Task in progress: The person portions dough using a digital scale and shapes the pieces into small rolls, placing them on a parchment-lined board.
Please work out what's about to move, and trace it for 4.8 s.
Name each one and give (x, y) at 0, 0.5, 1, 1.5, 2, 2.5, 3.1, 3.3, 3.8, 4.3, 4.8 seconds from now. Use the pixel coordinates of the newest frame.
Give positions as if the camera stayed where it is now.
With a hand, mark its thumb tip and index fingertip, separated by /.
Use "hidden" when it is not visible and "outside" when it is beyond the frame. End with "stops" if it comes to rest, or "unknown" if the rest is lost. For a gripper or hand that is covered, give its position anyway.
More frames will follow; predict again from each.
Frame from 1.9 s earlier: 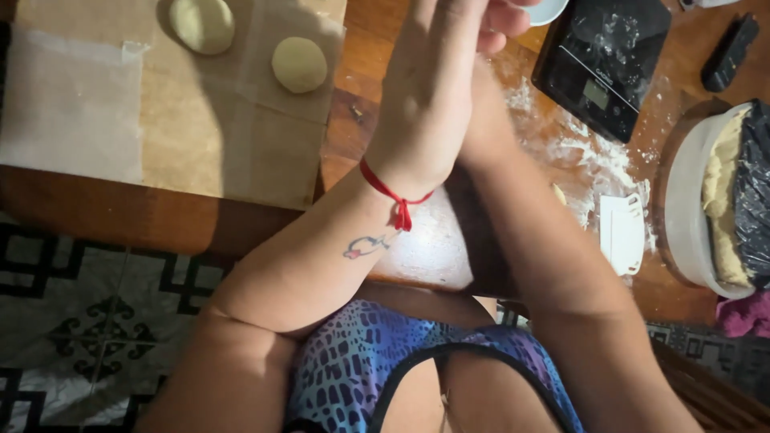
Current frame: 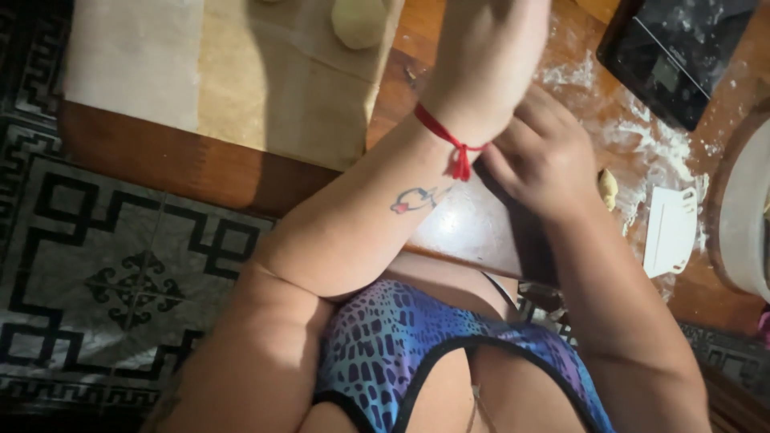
round dough ball: hidden hidden hidden hidden hidden (577, 200) (515, 190) (520, 192) outside outside hidden
left hand: outside/(514, 20) outside/(506, 15) outside/(543, 25) (552, 12)/(547, 40) (571, 5)/(573, 41) (675, 47)/(656, 48) (502, 214)/(536, 175) (511, 202)/(542, 176) outside outside (502, 196)/(506, 177)
right hand: (477, 147)/(486, 127) (467, 136)/(477, 96) (458, 128)/(468, 136) (415, 158)/(435, 145) (452, 191)/(452, 158) (644, 224)/(657, 198) (635, 243)/(633, 235) (612, 255)/(610, 263) (599, 254)/(603, 236) (625, 251)/(636, 234) (710, 263)/(746, 258)

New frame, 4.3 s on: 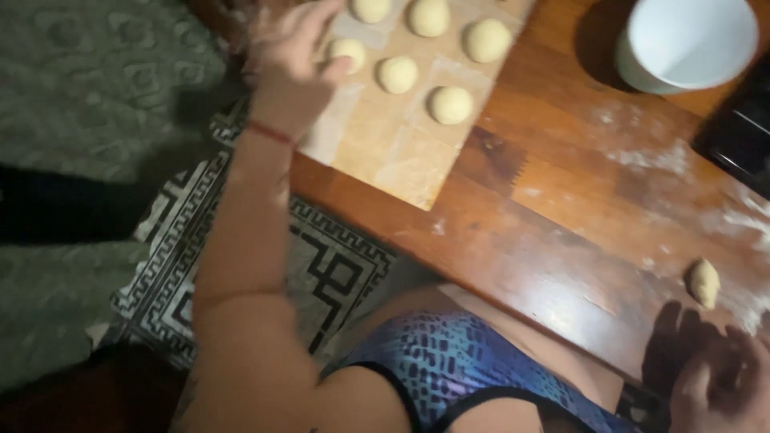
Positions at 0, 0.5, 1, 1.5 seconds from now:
left hand: (341, 55)/(342, 1) (531, 233)/(541, 219) (662, 349)/(675, 340) (688, 362)/(713, 344)
right hand: (716, 348)/(731, 331) outside outside outside

